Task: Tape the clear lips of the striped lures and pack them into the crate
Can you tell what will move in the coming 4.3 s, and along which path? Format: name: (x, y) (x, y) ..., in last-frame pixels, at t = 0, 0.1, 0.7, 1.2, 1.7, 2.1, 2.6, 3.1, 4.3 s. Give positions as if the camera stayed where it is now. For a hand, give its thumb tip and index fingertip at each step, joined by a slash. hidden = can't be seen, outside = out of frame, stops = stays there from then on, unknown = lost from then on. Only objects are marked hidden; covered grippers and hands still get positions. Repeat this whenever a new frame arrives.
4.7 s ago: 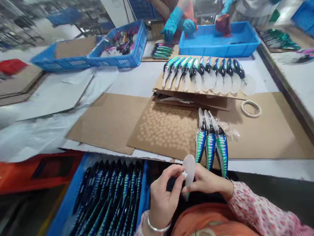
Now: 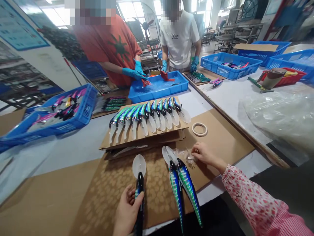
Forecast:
blue-green striped lure with clear lip: (140, 190) (131, 195) (139, 212) (140, 220) (140, 224) (148, 221) (148, 232) (151, 232) outside
small piece of tape: hidden hidden hidden hidden hidden (158, 215) (147, 202) (133, 225) (148, 224)
left hand: (142, 190)/(135, 184) (133, 201)/(130, 193) (154, 212)/(153, 207) (152, 225)/(153, 212) (154, 224)/(153, 215) (162, 219)/(156, 213) (161, 229)/(157, 228) (165, 231)/(153, 221) outside
right hand: (193, 153)/(193, 154) (193, 151)/(192, 152) (178, 160)/(177, 158) (189, 154)/(193, 156) (190, 149)/(187, 149) (162, 216)/(161, 217) (152, 216)/(146, 208) (143, 230)/(133, 227) outside

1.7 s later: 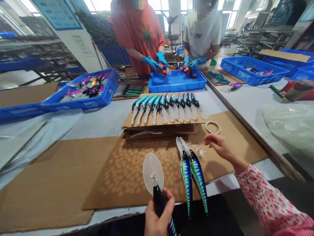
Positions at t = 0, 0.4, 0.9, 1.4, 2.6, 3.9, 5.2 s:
blue-green striped lure with clear lip: (158, 194) (165, 194) (162, 203) (165, 204) (168, 210) (170, 208) (175, 223)
small piece of tape: hidden (176, 190) (170, 176) (159, 191) (167, 196) (164, 204) (168, 224)
left hand: (173, 196)/(167, 191) (178, 194)/(170, 190) (176, 203)/(170, 202) (178, 205)/(167, 196) (175, 235)/(180, 220) (160, 212)/(155, 203) (165, 226)/(164, 212)
right hand: (207, 142)/(203, 142) (180, 191)/(178, 192) (174, 188)/(170, 180) (166, 197)/(159, 191) (167, 230)/(162, 214) (156, 235)/(165, 221) outside

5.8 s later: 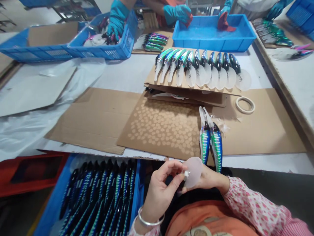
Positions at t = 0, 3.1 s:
left hand: (183, 174)/(184, 170) (178, 176)/(179, 174)
right hand: (182, 199)/(182, 183) (181, 188)/(183, 184)

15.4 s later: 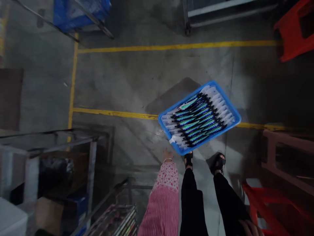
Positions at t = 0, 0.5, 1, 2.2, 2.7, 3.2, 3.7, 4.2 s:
white paper slip: (173, 139) (173, 139) (190, 169) hidden hidden hidden hidden hidden
left hand: (173, 148)/(170, 147) (171, 140)/(171, 139) (176, 177)/(176, 182) unknown
right hand: (231, 206)/(224, 196) (213, 168)/(211, 165) (224, 212)/(215, 199) unknown

